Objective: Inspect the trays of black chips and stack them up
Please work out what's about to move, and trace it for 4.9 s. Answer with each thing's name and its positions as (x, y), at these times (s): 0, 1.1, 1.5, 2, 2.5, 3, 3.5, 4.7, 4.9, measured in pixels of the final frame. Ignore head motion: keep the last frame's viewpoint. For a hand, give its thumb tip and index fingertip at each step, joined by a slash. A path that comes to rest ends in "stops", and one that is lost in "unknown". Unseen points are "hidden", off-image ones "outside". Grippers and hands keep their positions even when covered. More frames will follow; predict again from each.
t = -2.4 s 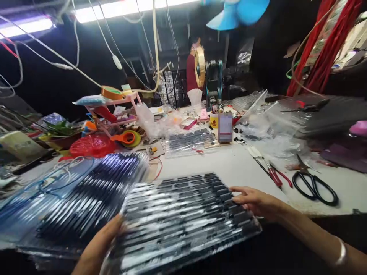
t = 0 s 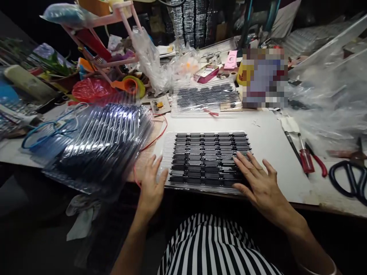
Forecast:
clear tray of black chips: (208, 160) (207, 160) (208, 178) (209, 181) (210, 172) (208, 168) (207, 168) (207, 165) (206, 164)
left hand: (166, 170)/(162, 157) (157, 169)/(148, 155) (147, 182)/(144, 167) (149, 184)/(150, 172) (143, 153)/(153, 142) (151, 154)/(159, 145) (156, 163)/(157, 145) (157, 158)/(157, 146) (163, 164)/(157, 147)
right hand: (235, 182)/(234, 158) (249, 176)/(257, 155) (269, 202)/(269, 183) (277, 196)/(268, 182) (281, 168)/(267, 163) (267, 158)/(239, 158) (257, 161)/(247, 158) (255, 163)/(248, 155) (255, 162)/(250, 153)

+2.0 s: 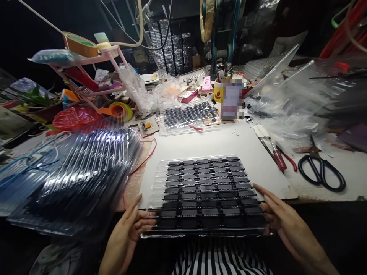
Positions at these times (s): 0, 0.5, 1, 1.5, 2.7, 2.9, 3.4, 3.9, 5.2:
clear tray of black chips: (203, 193) (202, 183) (199, 180) (199, 180) (199, 178) (197, 177) (199, 175) (199, 177) (195, 173)
left hand: (143, 207)/(143, 195) (135, 175)/(144, 162) (143, 175)/(151, 164) (149, 183)/(149, 165) (150, 178)/(149, 166) (156, 183)/(149, 167) (163, 193)/(152, 166) (148, 176)/(151, 166) (146, 177)/(152, 167)
right hand: (263, 196)/(254, 184) (260, 169)/(249, 167) (248, 163)/(226, 166) (241, 166)/(232, 165) (240, 169)/(233, 162) (241, 168)/(234, 160) (243, 166)/(234, 162) (241, 167)/(234, 161) (238, 165)/(231, 164)

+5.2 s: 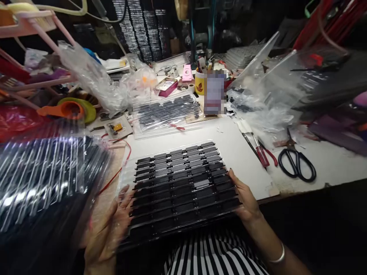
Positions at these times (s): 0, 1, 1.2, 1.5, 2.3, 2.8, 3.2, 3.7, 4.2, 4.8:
clear tray of black chips: (178, 186) (180, 182) (178, 180) (180, 181) (176, 180) stops
left hand: (118, 199)/(126, 183) (120, 199)/(126, 183) (119, 199)/(125, 184) (116, 200)/(123, 184) (117, 200)/(123, 185) (117, 196)/(124, 182) (120, 196)/(126, 182) (121, 199)/(126, 184) (122, 201)/(128, 184) (116, 212)/(123, 189)
right hand: (225, 171)/(217, 171) (224, 170)/(212, 169) (224, 169)/(211, 169) (224, 170)/(216, 173) (225, 175)/(219, 170) (224, 172)/(215, 169) (245, 197)/(232, 182) (211, 201)/(201, 185) (242, 202)/(236, 187) (242, 208)/(230, 193)

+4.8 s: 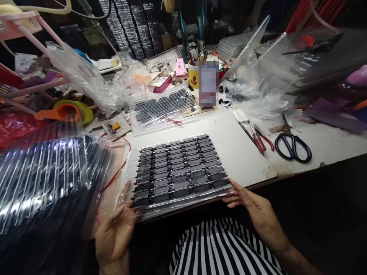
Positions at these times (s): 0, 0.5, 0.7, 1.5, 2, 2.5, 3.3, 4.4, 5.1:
clear tray of black chips: (175, 170) (175, 166) (173, 165) (174, 164) (174, 163) (176, 162) (174, 161) (172, 158) (173, 158)
left hand: (120, 204)/(125, 183) (123, 205)/(126, 182) (126, 204)/(125, 181) (126, 204)/(125, 181) (119, 200)/(124, 182) (125, 201)/(125, 182) (124, 200)/(124, 181) (127, 196)/(128, 179) (130, 194)/(131, 178)
right hand: (240, 190)/(228, 179) (226, 161)/(216, 167) (226, 161)/(215, 158) (223, 160)/(215, 154) (223, 164)/(216, 154) (225, 162)/(217, 152) (225, 162)/(215, 157) stops

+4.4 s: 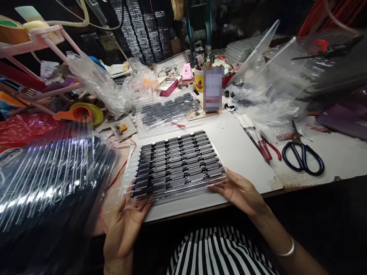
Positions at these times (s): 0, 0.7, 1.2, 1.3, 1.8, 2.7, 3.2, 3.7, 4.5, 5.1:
clear tray of black chips: (174, 162) (175, 162) (173, 163) (173, 162) (175, 163) (171, 164) (172, 162) (174, 163) (167, 180) (171, 198)
left hand: (128, 197)/(131, 181) (132, 196)/(134, 180) (132, 195)/(135, 180) (133, 196)/(136, 180) (134, 195)/(136, 179) (123, 196)/(133, 180) (120, 194)/(132, 178) (121, 192)/(133, 176) (121, 220)/(116, 204) (142, 210)/(130, 190)
right hand: (225, 170)/(214, 166) (225, 168)/(216, 163) (225, 168)/(216, 171) (225, 168)/(216, 171) (226, 168)/(217, 171) (225, 168)/(214, 175) (228, 169)/(216, 174) (229, 168)/(218, 178) (215, 217)/(205, 216) (213, 195)/(203, 186)

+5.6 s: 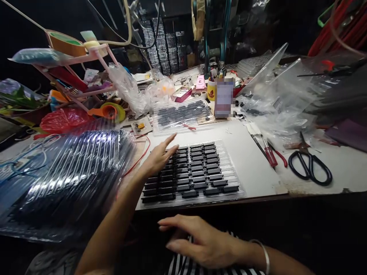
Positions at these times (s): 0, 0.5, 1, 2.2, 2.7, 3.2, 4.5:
clear tray of black chips: (192, 172) (185, 168) (184, 169) (189, 170) (192, 167) (191, 169) (193, 170)
red-handled screwdriver: (270, 154) (270, 154) (270, 154) (270, 154) (270, 154) (270, 154) (291, 145)
left hand: (176, 148)/(174, 135) (141, 174)/(140, 164) (137, 175)/(138, 167) (149, 157)/(147, 152) (140, 159)/(141, 150) unknown
right hand: (176, 244)/(162, 219) (228, 170)/(225, 157) (220, 152)/(220, 143) (231, 162)/(222, 149) (239, 161)/(232, 146) (230, 157)/(220, 144) (289, 154)/(287, 150)

